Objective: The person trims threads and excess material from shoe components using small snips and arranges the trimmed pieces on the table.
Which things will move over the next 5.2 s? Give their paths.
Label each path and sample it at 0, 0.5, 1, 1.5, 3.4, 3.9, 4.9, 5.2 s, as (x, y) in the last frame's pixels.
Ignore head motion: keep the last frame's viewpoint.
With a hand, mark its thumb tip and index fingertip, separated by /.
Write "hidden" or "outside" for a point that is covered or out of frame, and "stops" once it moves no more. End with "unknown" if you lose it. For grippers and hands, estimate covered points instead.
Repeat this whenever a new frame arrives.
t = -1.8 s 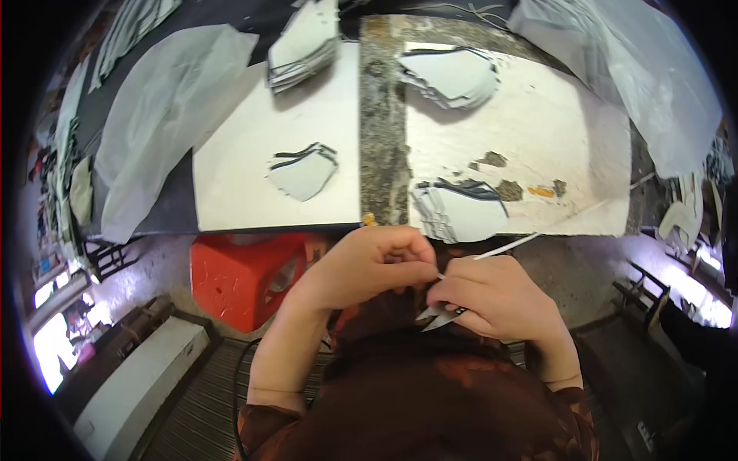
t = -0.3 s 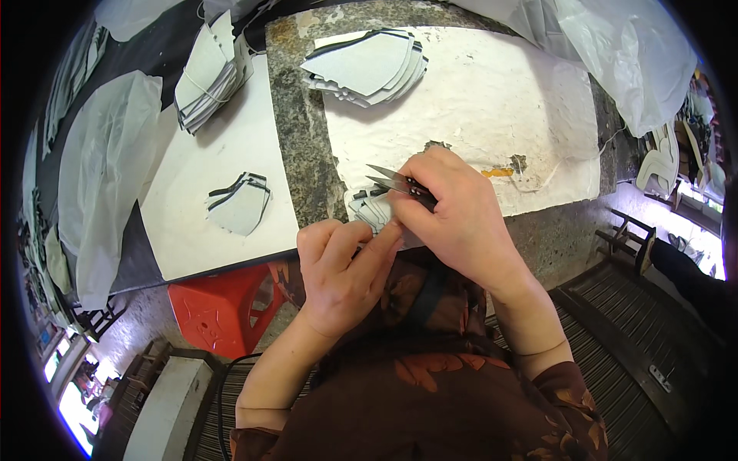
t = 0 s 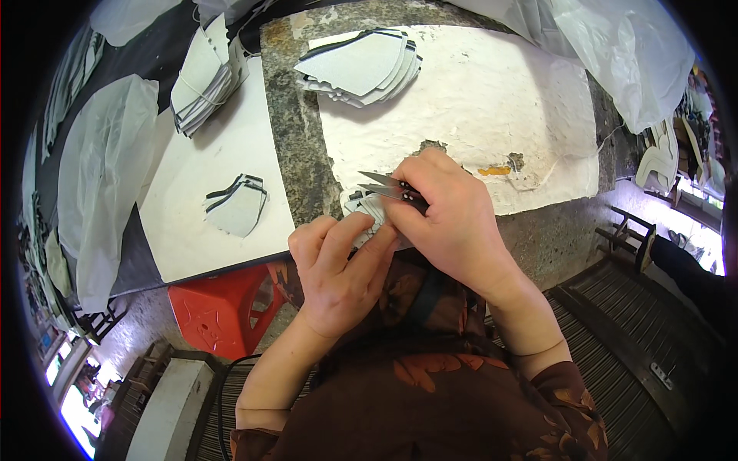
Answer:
black thread snips: (399, 191) (396, 195) (393, 197) (398, 194) (447, 189) (449, 186) (465, 179) (467, 196)
thin white tape strip: (510, 184) (510, 184) (509, 183) (509, 183) (492, 164) (496, 163) (547, 138) (509, 153)
grey shoe piece with black edge: (372, 210) (372, 214) (372, 220) (378, 217) (414, 219) stops
left hand: (385, 245)/(389, 225) (385, 247)/(386, 227) (385, 244)/(388, 226) (385, 244)/(387, 224) (380, 239)/(399, 202) (378, 236)/(405, 202) (373, 241)/(392, 199) (370, 237)/(379, 185)
right hand: (395, 197)/(405, 188) (393, 202)/(401, 192) (395, 204)/(398, 190) (398, 203)/(403, 188) (447, 197)/(455, 194) (449, 194)/(456, 190) (448, 192)/(448, 185) (452, 207)/(454, 185)

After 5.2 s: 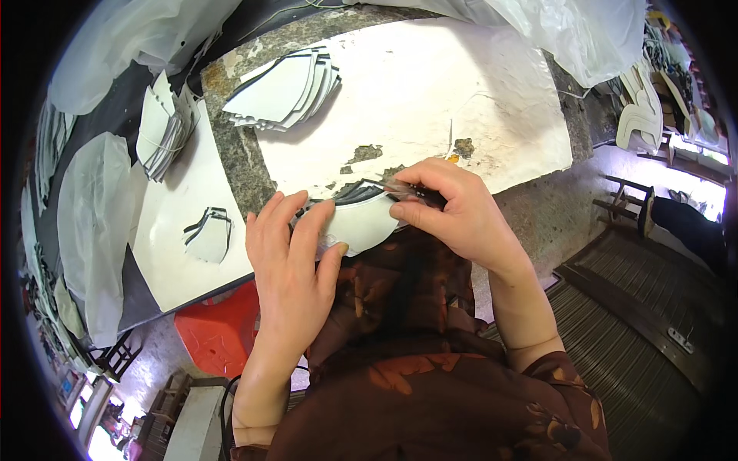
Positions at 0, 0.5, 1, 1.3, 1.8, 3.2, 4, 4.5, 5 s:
black thread snips: (413, 194) (434, 188) (429, 191) (422, 191) (401, 211) (387, 228) (410, 209) (430, 188) (435, 188)
thin white tape strip: (451, 141) (420, 204) (416, 209) (455, 165) (454, 171) (370, 209) (459, 153) stops
grey shoe piece with black edge: (359, 224) (356, 227) (357, 242) (361, 250) (367, 277) (365, 269) (369, 271) (354, 261) (345, 260)
left hand: (328, 248)/(322, 199) (329, 255)/(307, 211) (322, 236)/(325, 226) (315, 243)/(315, 235) (357, 261)/(348, 252) (362, 242)/(363, 228) (366, 243)/(364, 218) (269, 222)/(320, 239) (294, 260)/(308, 246)
right hand: (398, 207)/(399, 184) (406, 216)/(408, 204) (402, 222)/(404, 210) (399, 226)/(399, 215) (385, 251)/(387, 240) (385, 241)/(373, 216) (377, 235)/(384, 227) (393, 211)/(402, 215) (396, 212)/(401, 209)

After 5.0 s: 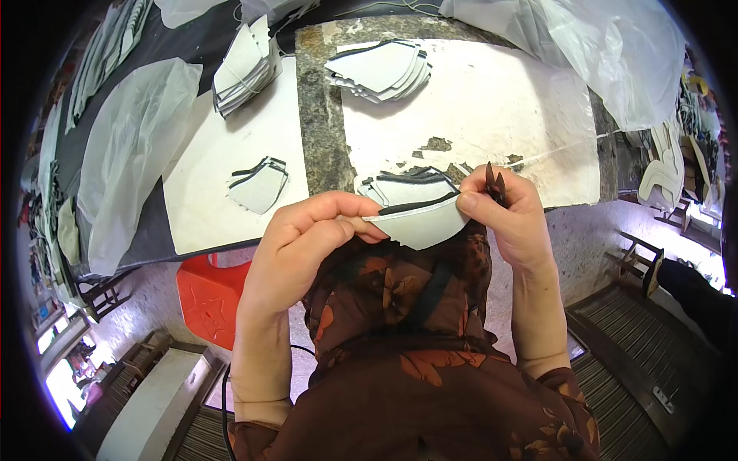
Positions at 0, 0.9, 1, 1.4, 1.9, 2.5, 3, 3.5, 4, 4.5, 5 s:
black thread snips: (495, 187) (467, 201) (463, 216) (446, 269) (451, 243) (408, 198) (407, 178) (405, 178) (402, 181) (399, 181) (429, 165)
thin white tape strip: (525, 160) (517, 153) (500, 161) (488, 187) (485, 196) (464, 169) (468, 155) (469, 156) (466, 157) (466, 158) (408, 187)
grey shoe piece with black edge: (419, 224) (263, 187) stops
grey shoe piece with black edge: (409, 192) (409, 192) (409, 192) (409, 192) (409, 192) (381, 199) (384, 198) (384, 203) (381, 204) (381, 208) (405, 211)
left hand: (361, 218)/(375, 209) (277, 208)/(260, 152) (285, 195)/(266, 144) (421, 204)/(432, 192) (397, 251)/(397, 238) (388, 241)/(395, 219) (389, 236)/(396, 218) stops
right hand: (459, 200)/(462, 199) (455, 212)/(433, 195) (454, 219)/(426, 198) (448, 260)/(418, 245) (426, 250)/(426, 237) (401, 207)/(404, 197) (406, 187)/(415, 185) (407, 189)/(416, 183) (403, 191)/(412, 185) (401, 190)/(413, 186) (424, 175)/(432, 174)

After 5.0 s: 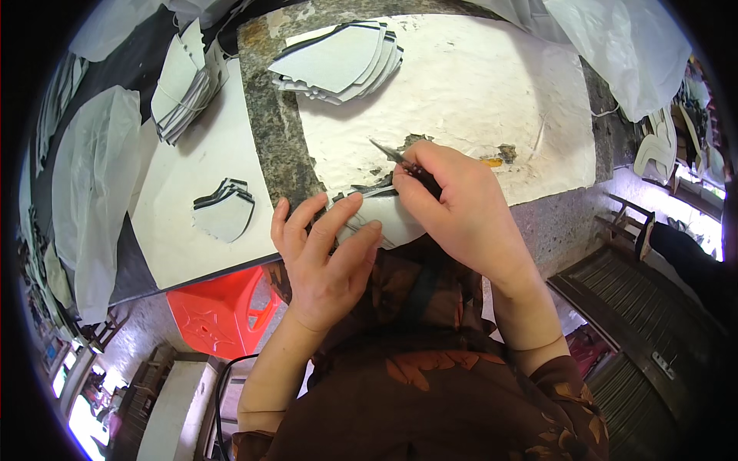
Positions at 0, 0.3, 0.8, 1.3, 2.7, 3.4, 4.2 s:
black thread snips: (408, 166) (420, 168) (416, 164) (424, 173) (431, 164) (446, 188) (454, 179)
thin white tape strip: (386, 192) (390, 192) (382, 193) (391, 195) (485, 139) (506, 155) (527, 166)
grey shoe piece with black edge: (386, 218) (389, 217) (389, 218) (390, 220) (404, 216) (394, 215) (390, 221)
left hand: (368, 243)/(373, 227) (367, 240)/(370, 226) (364, 238)/(366, 226) (366, 235)/(365, 206) (360, 240)/(397, 201) (369, 233)/(353, 166) (365, 234)/(371, 185)
right hand: (404, 179)/(413, 176) (414, 180)/(418, 178) (409, 181)/(406, 175) (420, 188)/(416, 180) (430, 180)/(427, 174) (436, 198)/(441, 181) (432, 196)/(437, 184)

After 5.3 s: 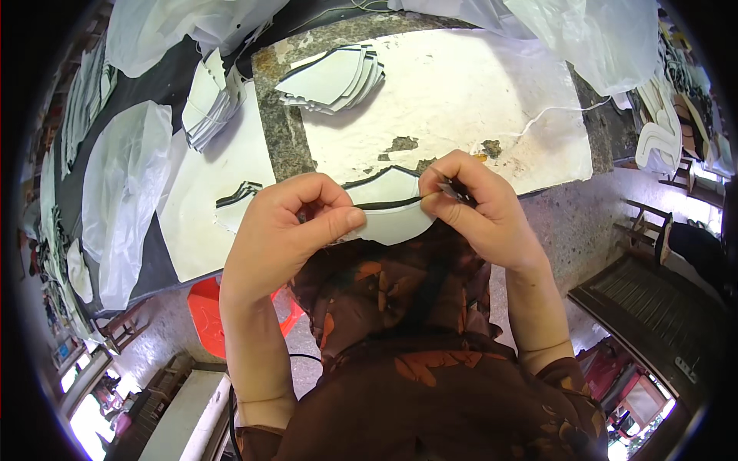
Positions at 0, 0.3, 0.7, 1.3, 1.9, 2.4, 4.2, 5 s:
black thread snips: (454, 191) (438, 195) (433, 194) (424, 208) (418, 205) (433, 187) (423, 237) (376, 153)
thin white tape strip: (519, 135) (517, 137) (507, 144) (487, 148) (418, 184) (525, 119) (453, 189) (418, 127)
grey shoe piece with black edge: (390, 222) (385, 245) (385, 247) (384, 244) (393, 243) (397, 239) (234, 216) (234, 216)
left hand: (358, 226)/(349, 206) (351, 254)/(343, 236) (377, 247)/(373, 233) (387, 234)/(389, 215) (400, 232)/(402, 215) (400, 227)/(405, 210) (365, 254)/(357, 243) (394, 236)/(390, 222)
right hand: (428, 199)/(430, 189) (417, 217)/(415, 203) (427, 206)/(411, 189) (433, 212)/(420, 193) (417, 224)/(412, 192) (423, 207)/(417, 183) (396, 254)/(396, 235) (374, 162)/(377, 149)

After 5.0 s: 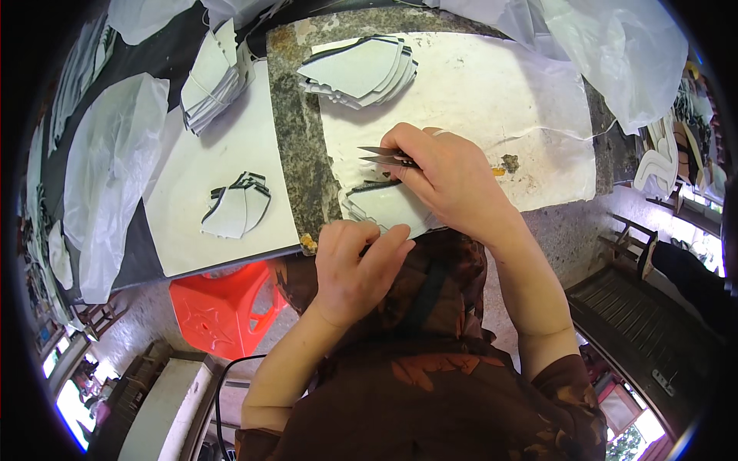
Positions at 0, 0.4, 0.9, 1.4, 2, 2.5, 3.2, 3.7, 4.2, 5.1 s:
black thread snips: (394, 157) (407, 168) (379, 193) (379, 186) (375, 191) (374, 194) (394, 176) (405, 169) (429, 166) (439, 166)
thin white tape strip: (441, 134) (455, 142) (486, 154) (493, 159) (495, 159) (496, 159) (505, 157) (504, 159) (499, 167) (527, 152)
grey shoe piece with black edge: (390, 206) (391, 206) (370, 209) (360, 202) (360, 214) (359, 210) (375, 208) (385, 209) (397, 208) (410, 205)
left hand: (402, 243)/(403, 230) (392, 234)/(392, 223) (380, 233)/(384, 221) (380, 233)/(383, 219) (378, 231)/(378, 220) (376, 229)/(367, 216) (378, 229)/(364, 219) (383, 225)/(363, 194) (379, 225)/(369, 194) (376, 227)/(396, 193)
right hand: (392, 166)/(395, 152) (402, 175)/(401, 159) (371, 206)/(377, 194) (373, 194)/(380, 183) (374, 199)/(382, 187) (372, 200)/(382, 191) (385, 183)/(392, 177) (396, 179)/(403, 174) (420, 176)/(424, 172) (431, 176)/(432, 171)

